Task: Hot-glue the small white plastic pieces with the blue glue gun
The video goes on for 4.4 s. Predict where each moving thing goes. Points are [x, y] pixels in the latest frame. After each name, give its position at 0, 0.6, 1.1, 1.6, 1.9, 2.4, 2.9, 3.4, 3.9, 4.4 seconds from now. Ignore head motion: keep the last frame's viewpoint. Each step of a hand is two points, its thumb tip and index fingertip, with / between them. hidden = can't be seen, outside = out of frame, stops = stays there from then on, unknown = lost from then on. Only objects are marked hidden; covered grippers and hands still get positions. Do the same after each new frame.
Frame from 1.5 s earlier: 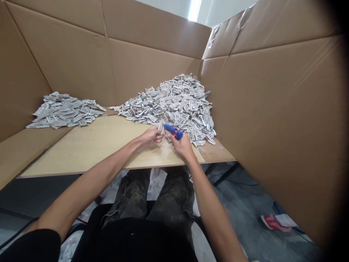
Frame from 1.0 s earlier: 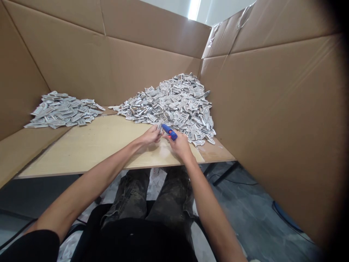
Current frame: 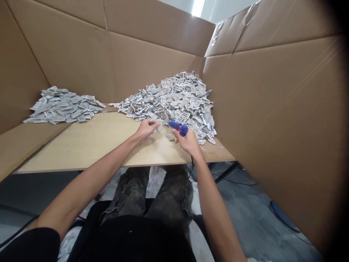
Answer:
blue glue gun: [178, 128] [175, 129] [174, 129] [168, 132] [188, 121] [195, 120] [188, 123] [176, 133] [176, 132] [165, 136]
small white plastic piece: [170, 137] [170, 137] [170, 137] [170, 137] [170, 137] [170, 137] [170, 137] [170, 137] [170, 137] [150, 128]
right hand: [171, 129]/[175, 135] [168, 132]/[173, 138] [166, 132]/[172, 138] [161, 135]/[166, 134] [180, 123]/[182, 127] [187, 119]/[190, 129] [181, 122]/[183, 131] [172, 138]/[175, 135] [171, 138]/[174, 136] [166, 142]/[166, 137]

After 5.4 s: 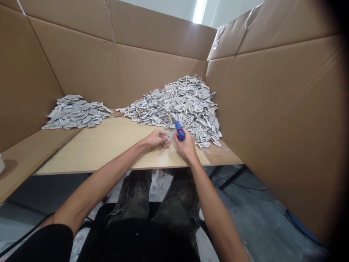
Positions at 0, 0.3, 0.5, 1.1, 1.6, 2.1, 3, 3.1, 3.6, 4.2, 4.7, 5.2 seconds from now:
blue glue gun: [179, 131] [177, 131] [175, 132] [178, 131] [175, 133] [174, 134] [170, 134] [170, 134] [174, 132] [184, 129] [179, 131] [179, 132]
small white plastic piece: [169, 138] [169, 137] [168, 138] [163, 131] [161, 131] [161, 131] [161, 130] [162, 129] [163, 127] [163, 126] [165, 133] [165, 134]
left hand: [172, 140]/[171, 140] [174, 140]/[171, 141] [174, 140]/[171, 142] [171, 134]/[166, 133] [164, 127]/[163, 128] [165, 134]/[166, 129] [170, 132]/[166, 130] unknown
right hand: [175, 135]/[177, 136] [174, 136]/[175, 136] [173, 137]/[174, 137] [172, 133]/[176, 137] [169, 136]/[172, 136] [168, 138]/[168, 135] [167, 139]/[168, 137] [168, 139]/[168, 136] [170, 135]/[172, 134] [180, 129]/[181, 137] [176, 132]/[179, 141] [173, 132]/[179, 142]

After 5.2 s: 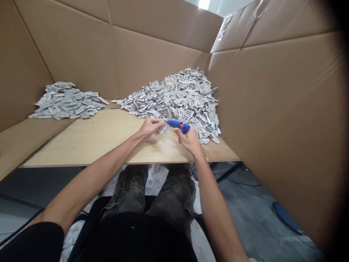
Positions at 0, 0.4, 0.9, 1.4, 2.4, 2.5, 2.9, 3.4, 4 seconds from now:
blue glue gun: [178, 126] [174, 131] [188, 120] [181, 121] [181, 129] [180, 129] [185, 123] [202, 122] [189, 125]
small white plastic piece: [164, 128] [164, 130] [148, 122] hidden hidden hidden hidden hidden hidden
small white plastic piece: hidden hidden hidden hidden hidden hidden hidden [179, 122] [170, 130]
left hand: [166, 124]/[163, 128] [167, 125]/[160, 131] [148, 113]/[148, 115] [105, 95]/[96, 90] [146, 134]/[146, 128] [147, 134]/[145, 129] [179, 130]/[177, 129] [186, 120]/[182, 122] [175, 123]/[171, 124]
right hand: [172, 126]/[179, 137] [167, 134]/[172, 135] [180, 123]/[185, 126] [175, 123]/[180, 128] [181, 136]/[179, 133] [180, 135]/[179, 133] [178, 128]/[182, 129] [193, 127]/[197, 125] [181, 126]/[185, 130]

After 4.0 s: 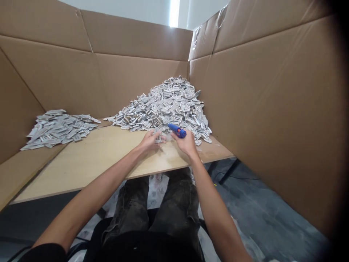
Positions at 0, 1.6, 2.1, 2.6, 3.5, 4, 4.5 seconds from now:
blue glue gun: [177, 131] [169, 132] [176, 132] [170, 136] [167, 136] [168, 130] hidden
small white plastic piece: [161, 138] [158, 133] [156, 134] [157, 135] [155, 136] [156, 132] [156, 132]
right hand: [170, 133]/[175, 137] [163, 134]/[170, 135] [167, 133]/[173, 138] [164, 139]/[166, 139] [163, 140]/[164, 142] [170, 135]/[169, 134] unknown

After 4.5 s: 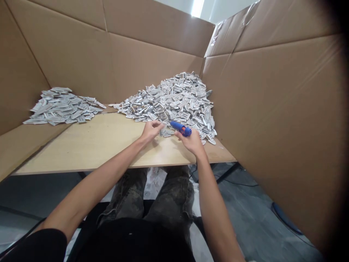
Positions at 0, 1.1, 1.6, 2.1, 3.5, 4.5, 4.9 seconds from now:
blue glue gun: hidden [175, 132] [187, 125] [187, 126] [176, 140] [177, 130] [179, 128]
small white plastic piece: [164, 126] [164, 130] [151, 128] hidden hidden hidden hidden
small white plastic piece: hidden hidden hidden hidden [160, 130] [167, 130] [168, 128]
left hand: [166, 125]/[163, 128] [166, 126]/[163, 130] [154, 122]/[151, 125] unknown

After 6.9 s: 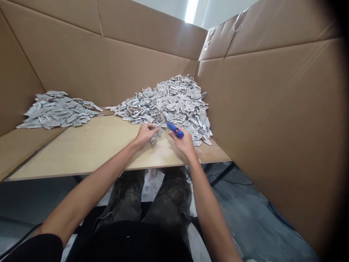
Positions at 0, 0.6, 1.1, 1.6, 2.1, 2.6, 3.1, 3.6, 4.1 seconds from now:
blue glue gun: [175, 130] [174, 132] [171, 133] [166, 133] [173, 132] [177, 131] [175, 132] [172, 136] [167, 136]
small white plastic piece: [159, 130] [161, 132] [160, 133] [158, 130] [152, 129] [118, 128] hidden hidden hidden
left hand: [161, 129]/[156, 132] [162, 129]/[159, 134] [163, 129]/[158, 134] [160, 127]/[155, 132] [151, 125]/[149, 126] [125, 119]/[119, 121] [101, 113]/[94, 110] [156, 136]/[152, 134] [153, 137]/[151, 137]
right hand: [168, 130]/[174, 137] [167, 133]/[174, 141] [164, 134]/[171, 140] [160, 134]/[166, 138] [162, 136]/[167, 140] [166, 134]/[172, 138] [166, 135]/[171, 141] [167, 143]/[169, 140] [169, 144]/[166, 138]

